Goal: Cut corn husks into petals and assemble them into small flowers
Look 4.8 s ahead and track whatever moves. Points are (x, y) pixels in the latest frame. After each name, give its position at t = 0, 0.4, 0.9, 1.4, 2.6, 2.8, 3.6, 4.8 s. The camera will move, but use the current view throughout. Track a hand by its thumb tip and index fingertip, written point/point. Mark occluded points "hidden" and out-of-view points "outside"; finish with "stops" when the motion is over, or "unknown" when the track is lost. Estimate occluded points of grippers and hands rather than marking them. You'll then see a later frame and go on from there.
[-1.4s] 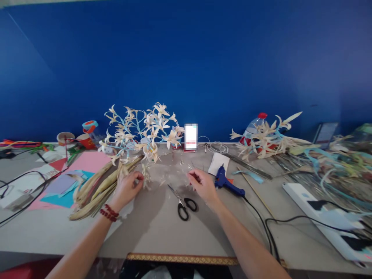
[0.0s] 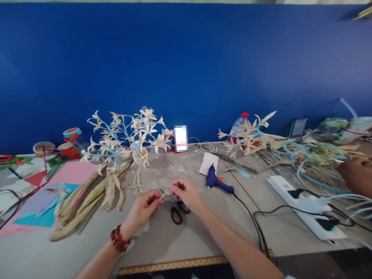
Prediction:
black-handled scissors: (174, 207) (174, 207) (174, 207) (174, 207) (175, 199) (177, 190) (169, 198) (169, 196)
small corn husk strip: (164, 195) (166, 193) (168, 190) (170, 188) (159, 178) (157, 178) (158, 183) (157, 188)
left hand: (161, 197)/(160, 202) (120, 195)/(122, 190) (158, 187)/(163, 184) (165, 191)/(169, 186) (159, 186)/(159, 187) (157, 185)/(157, 187) stops
right hand: (171, 183)/(172, 187) (173, 186)/(170, 182) (176, 188)/(175, 174) (175, 181)/(175, 190) (182, 204)/(183, 201) (177, 193)/(182, 194) (166, 200)/(173, 204) (166, 199)/(176, 203)

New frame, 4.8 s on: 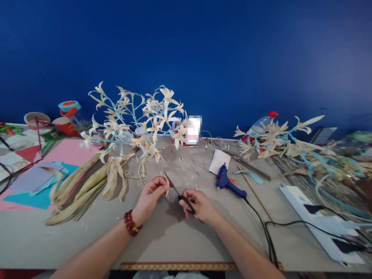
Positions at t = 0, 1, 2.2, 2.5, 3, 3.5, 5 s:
black-handled scissors: (180, 197) (177, 200) (188, 189) (185, 190) (179, 199) (178, 201) (182, 198)
small corn husk strip: (167, 186) (166, 186) (179, 202) (178, 199) (169, 187) (168, 187) (171, 187)
left hand: (169, 185)/(167, 188) (167, 182)/(165, 188) (180, 202)/(178, 204) (180, 196)/(176, 198) (169, 186)/(167, 190) stops
right hand: (177, 200)/(186, 204) (174, 204)/(182, 207) (180, 202)/(188, 192) (179, 206)/(186, 193) (177, 203)/(181, 204) (175, 207)/(181, 206) (179, 203)/(185, 205)

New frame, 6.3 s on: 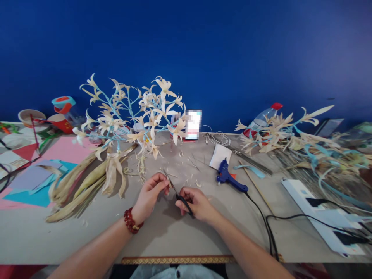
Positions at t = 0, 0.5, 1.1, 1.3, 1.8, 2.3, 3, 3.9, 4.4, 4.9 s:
black-handled scissors: (178, 196) (186, 183) (190, 184) (192, 182) (182, 195) (181, 197) (181, 196) (186, 200) (185, 195) (178, 193)
small corn husk strip: (169, 182) (173, 190) (178, 191) (179, 189) (168, 181) (167, 182) (167, 181) (172, 189) (170, 184) (167, 176)
left hand: (168, 181)/(167, 185) (173, 186)/(172, 189) (179, 190)/(178, 183) (181, 191)/(179, 189) (169, 180)/(167, 182) (169, 181)/(166, 183) (169, 181)/(167, 183) (175, 189)/(173, 189) (172, 184)/(169, 186) (165, 176)/(163, 178)
right hand: (175, 202)/(183, 204) (178, 195)/(186, 191) (180, 196)/(188, 188) (181, 194)/(189, 186) (179, 202)/(187, 199) (178, 205)/(186, 202) (177, 206)/(186, 203) (182, 211)/(191, 203) (182, 203)/(190, 200) (175, 198)/(178, 201)

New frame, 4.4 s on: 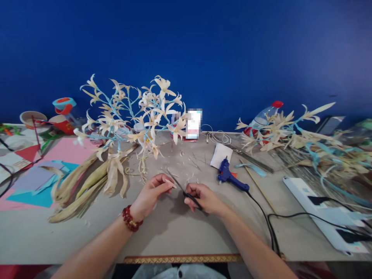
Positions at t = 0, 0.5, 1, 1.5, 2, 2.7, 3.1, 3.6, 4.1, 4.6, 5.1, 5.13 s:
black-handled scissors: (187, 195) (179, 192) (176, 192) (179, 190) (178, 193) (188, 185) (185, 194) (184, 196) stops
small corn husk strip: (171, 184) (168, 176) (168, 176) (167, 175) (168, 176) (166, 179) (171, 186) (175, 186) (181, 193) stops
left hand: (173, 183)/(170, 185) (166, 176)/(164, 177) (167, 177)/(165, 179) (167, 176)/(164, 178) (168, 177)/(165, 179) (167, 179)/(164, 182) (174, 186)/(171, 188) (177, 188)/(175, 185) (182, 194)/(183, 183) (179, 194)/(181, 199) (171, 189)/(173, 192) (170, 188)/(172, 190)
right hand: (184, 203)/(191, 199) (176, 197)/(180, 200) (173, 197)/(177, 201) (173, 198)/(183, 198) (174, 197)/(181, 200) (182, 192)/(191, 192) (185, 199)/(191, 194) (186, 202)/(190, 197) (188, 194)/(181, 189) (186, 194)/(186, 197) (188, 195)/(189, 199) (189, 195)/(190, 199)

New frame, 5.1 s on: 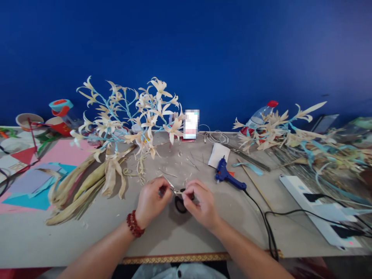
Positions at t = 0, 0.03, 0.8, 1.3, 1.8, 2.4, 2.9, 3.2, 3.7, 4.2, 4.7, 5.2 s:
left hand: (169, 189)/(171, 192) (168, 188)/(170, 190) (177, 197)/(180, 200) (176, 196)/(180, 197) (177, 195)/(179, 199) (176, 193)/(176, 199) (176, 193)/(176, 198) (174, 191)/(174, 197) (175, 193)/(175, 198) (174, 191)/(174, 197) (173, 191)/(173, 197) (175, 191)/(177, 197)
right hand: (185, 195)/(186, 199) (186, 194)/(187, 199) (184, 195)/(185, 199) (185, 195)/(186, 198) (184, 195)/(183, 196) (184, 192)/(183, 192) (182, 193)/(182, 194) (190, 187)/(189, 187) (190, 187)/(190, 191) (190, 187)/(189, 191) (192, 187)/(189, 188) (182, 195)/(183, 196)

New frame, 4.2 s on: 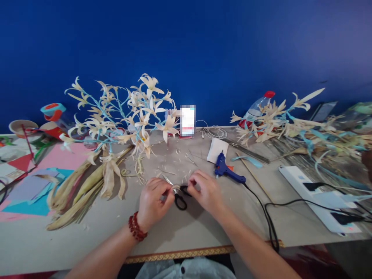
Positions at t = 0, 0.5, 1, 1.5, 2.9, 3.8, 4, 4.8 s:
right hand: (188, 184)/(187, 188) (190, 183)/(187, 185) (180, 192)/(181, 193) (184, 191)/(179, 186) (185, 188)/(186, 193) (180, 191)/(180, 193) (185, 188)/(185, 192) (180, 192)/(180, 191)

